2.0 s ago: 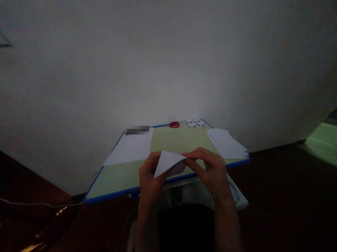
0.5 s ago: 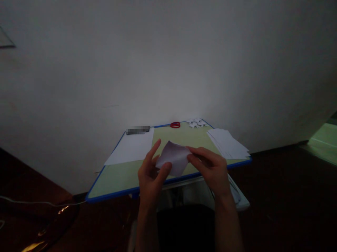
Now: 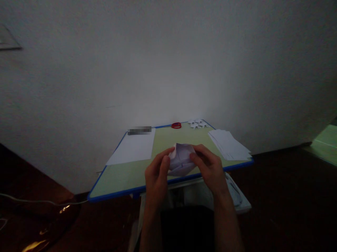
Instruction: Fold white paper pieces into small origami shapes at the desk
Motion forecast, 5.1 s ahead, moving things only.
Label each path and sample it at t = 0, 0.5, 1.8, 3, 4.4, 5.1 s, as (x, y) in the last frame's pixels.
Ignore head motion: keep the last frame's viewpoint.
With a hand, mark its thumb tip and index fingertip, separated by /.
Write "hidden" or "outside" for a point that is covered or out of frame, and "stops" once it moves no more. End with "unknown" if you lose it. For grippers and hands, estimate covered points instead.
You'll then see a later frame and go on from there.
folded white origami paper: (181, 159) (181, 168) (180, 174) (184, 170) (189, 160) (189, 157)
left hand: (167, 156)/(173, 150) (174, 160)/(174, 160) (173, 165)/(173, 169) (180, 167)/(179, 164) (169, 163)/(174, 155) (182, 163)/(186, 153)
right hand: (190, 154)/(185, 148) (185, 163)/(178, 158) (180, 168)/(174, 165) (183, 164)/(179, 159) (194, 155)/(192, 147) (193, 152)/(189, 145)

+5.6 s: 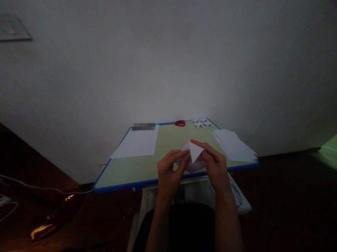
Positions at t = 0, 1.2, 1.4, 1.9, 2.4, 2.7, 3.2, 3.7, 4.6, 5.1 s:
folded white origami paper: (193, 155) (187, 168) (189, 176) (191, 184) (193, 186) (194, 182) (186, 173) (190, 179) (194, 196) (192, 198)
left hand: (189, 158)/(190, 152) (181, 161)/(182, 160) (183, 166)/(184, 168) (189, 172)/(189, 175) (187, 173)/(190, 176) (183, 171)/(185, 174) (176, 161)/(177, 165) (181, 167)/(181, 171) (189, 180)/(193, 183) (189, 183)/(190, 186)
right hand: (199, 150)/(191, 143) (189, 169)/(184, 157) (198, 161)/(193, 162) (194, 171)/(193, 174) (193, 169)/(193, 175) (191, 168)/(190, 169) (188, 181)/(180, 161) (197, 172)/(188, 164) (195, 181)/(193, 183) (193, 184)/(193, 186)

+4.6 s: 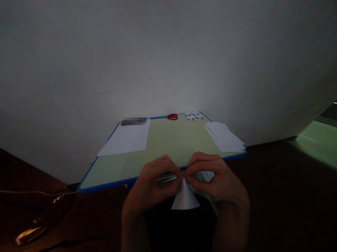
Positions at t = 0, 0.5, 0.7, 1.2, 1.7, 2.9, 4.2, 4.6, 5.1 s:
folded white origami paper: (185, 195) (182, 198) (182, 197) (182, 167) (177, 159) (180, 152) (179, 162) (176, 165) (177, 155)
left hand: (180, 178)/(183, 181) (180, 181)/(181, 184) (180, 178)/(180, 181) (180, 169)/(179, 157) (174, 160)/(174, 149) (180, 156)/(176, 149) (169, 158)/(175, 157) (167, 157)/(176, 159) (171, 153)/(170, 154)
right hand: (185, 179)/(184, 181) (183, 182)/(183, 184) (183, 180)/(183, 182) (186, 155)/(184, 157) (181, 158)/(180, 146) (185, 151)/(187, 144) (190, 157)/(192, 159) (182, 162)/(184, 164) (182, 145)/(181, 150)

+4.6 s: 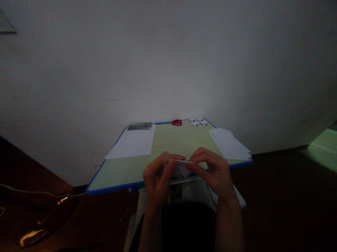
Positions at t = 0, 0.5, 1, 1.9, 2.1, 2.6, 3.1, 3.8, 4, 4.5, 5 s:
folded white origami paper: (182, 168) (182, 159) (178, 155) (175, 168) (177, 170) (179, 169) (176, 168) (170, 160) (177, 160) (182, 158) (181, 163)
left hand: (174, 161)/(182, 162) (177, 157)/(176, 158) (173, 152)/(168, 156) (165, 153)/(169, 163) (171, 154)/(173, 163) (171, 155)/(173, 163) (166, 154)/(168, 162) (158, 150)/(162, 159) (167, 150)/(166, 145) (188, 165)/(184, 150) (185, 167)/(186, 164)
right hand: (188, 166)/(189, 168) (188, 150)/(186, 155) (178, 155)/(177, 145) (172, 160)/(165, 155) (175, 157)/(174, 160) (180, 159)/(180, 163) (184, 163)/(180, 163) (174, 161)/(175, 151) (179, 155)/(180, 154) (187, 153)/(189, 150) (187, 163)/(189, 160)

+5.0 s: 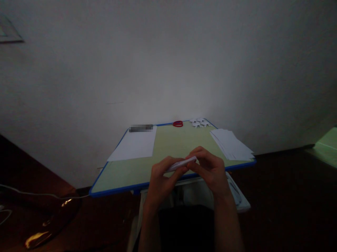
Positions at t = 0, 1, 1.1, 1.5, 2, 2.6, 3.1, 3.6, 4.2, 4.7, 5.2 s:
folded white origami paper: (182, 164) (185, 168) (185, 168) (184, 169) (185, 170) (178, 168) (176, 168) (176, 169) (178, 171) (181, 178) (180, 179)
left hand: (186, 168)/(187, 165) (183, 171)/(179, 165) (183, 171)/(179, 167) (183, 171)/(180, 169) (182, 170)/(182, 169) (171, 169)/(168, 165) (169, 169)/(166, 167) (170, 173)/(165, 171) (171, 172)/(167, 172) (179, 182)/(175, 181) (170, 184)/(164, 182)
right hand: (188, 164)/(190, 161) (190, 171)/(191, 168) (190, 171)/(191, 168) (188, 173)/(186, 169) (188, 173)/(184, 169) (186, 171)/(185, 169) (183, 170)/(183, 168) (183, 171)/(183, 169) (184, 174)/(184, 173) (186, 180)/(187, 173) (189, 181)/(190, 179)

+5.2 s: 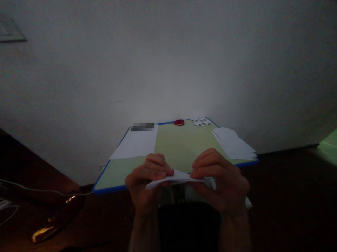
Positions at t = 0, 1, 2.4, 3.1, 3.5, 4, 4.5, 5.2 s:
folded white origami paper: (181, 178) (178, 180) (183, 153) (188, 161) (191, 163) (184, 173) (180, 173) (187, 159)
left hand: (171, 183)/(164, 180) (171, 183)/(166, 182) (175, 158)/(174, 160) (177, 160)/(176, 161) (180, 163)/(180, 162) (179, 170)/(180, 173) (170, 170)/(170, 172) (176, 166)/(178, 166)
right hand: (191, 180)/(191, 178) (182, 181)/(184, 182) (182, 158)/(185, 154) (183, 163)/(181, 162) (187, 163)/(186, 165) (190, 171)/(189, 172) (193, 171)/(195, 172) (200, 159)/(198, 154)

